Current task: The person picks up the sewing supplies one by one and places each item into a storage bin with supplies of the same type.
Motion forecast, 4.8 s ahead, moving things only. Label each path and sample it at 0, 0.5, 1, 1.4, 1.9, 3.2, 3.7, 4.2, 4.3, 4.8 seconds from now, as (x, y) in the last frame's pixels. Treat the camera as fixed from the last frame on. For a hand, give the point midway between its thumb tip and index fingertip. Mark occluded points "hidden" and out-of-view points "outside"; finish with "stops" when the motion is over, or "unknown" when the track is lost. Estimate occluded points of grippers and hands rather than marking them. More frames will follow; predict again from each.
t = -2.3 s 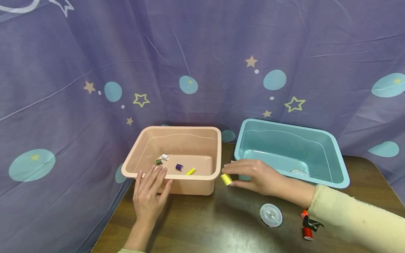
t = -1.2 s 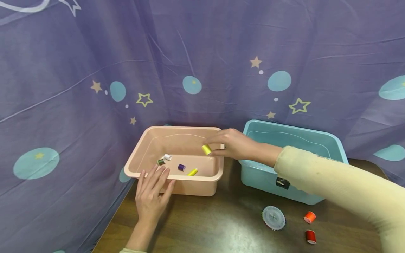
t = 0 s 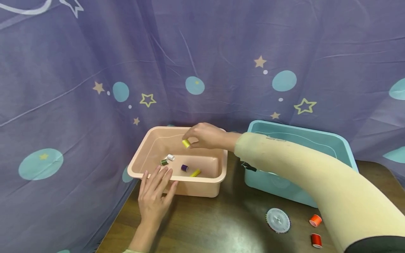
yellow thread spool: (186, 143) (183, 146) (186, 148) (219, 161) stops
right hand: (182, 145) (179, 148) (182, 149) (188, 150) (197, 150) (238, 170) (247, 187) (260, 198) (264, 200) (283, 213)

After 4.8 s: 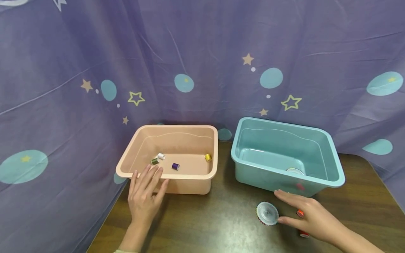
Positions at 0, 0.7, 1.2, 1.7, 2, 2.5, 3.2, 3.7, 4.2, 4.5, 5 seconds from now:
orange thread spool: (301, 213) (301, 213) (301, 213) (301, 213) (301, 213) (301, 213) (302, 211) (300, 208) (290, 205) (280, 202) (264, 195)
right hand: (271, 207) (294, 213) (299, 214) (300, 212) (300, 212) (296, 212) (295, 212) (295, 210) (285, 207) (275, 203) (257, 195)

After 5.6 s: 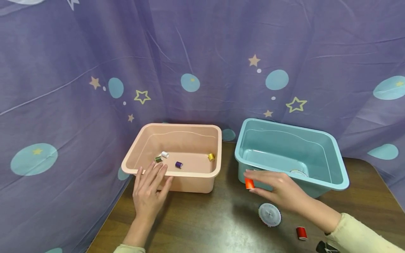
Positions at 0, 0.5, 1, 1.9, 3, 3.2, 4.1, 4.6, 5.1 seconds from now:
orange thread spool: (249, 183) (235, 169) (219, 150) (192, 138) (184, 143) (184, 144) (198, 169) stops
right hand: (241, 184) (229, 170) (214, 152) (184, 140) (179, 147) (178, 148) (185, 149) (191, 149) (203, 150)

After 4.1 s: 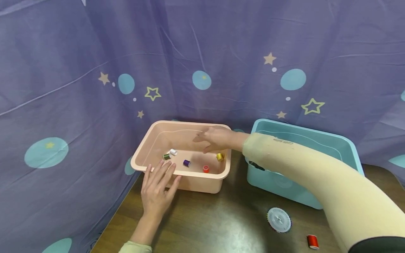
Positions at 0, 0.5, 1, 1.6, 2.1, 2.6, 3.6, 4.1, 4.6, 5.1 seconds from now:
right hand: (194, 148) (200, 148) (212, 150) (228, 164) (245, 179) (258, 194) (284, 214) (294, 220) (301, 225) (305, 234)

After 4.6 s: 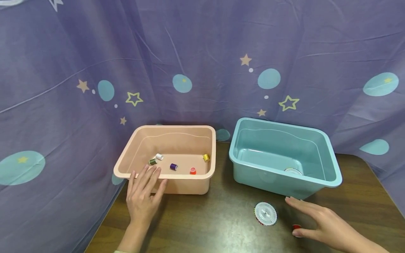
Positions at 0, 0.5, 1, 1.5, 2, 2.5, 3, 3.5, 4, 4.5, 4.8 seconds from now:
dark red thread spool: (297, 228) (297, 228) (297, 228) (297, 231) (296, 228) (290, 222) (278, 214) (264, 203) (251, 195) (240, 184) (234, 176)
right hand: (284, 217) (288, 225) (289, 228) (291, 231) (289, 228) (283, 222) (273, 214) (259, 204) (245, 196) (235, 185) (231, 176)

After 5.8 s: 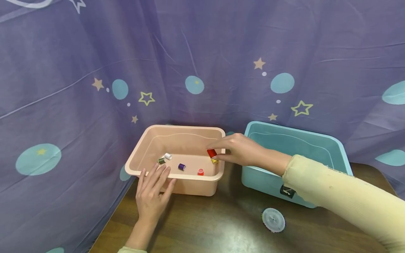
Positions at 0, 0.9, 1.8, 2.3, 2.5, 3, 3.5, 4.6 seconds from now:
dark red thread spool: (212, 153) (190, 146) (178, 149) (175, 148) (177, 147) (188, 167) stops
right hand: (206, 156) (185, 149) (174, 154) (169, 153) (172, 153) (176, 151) (181, 149) (218, 159)

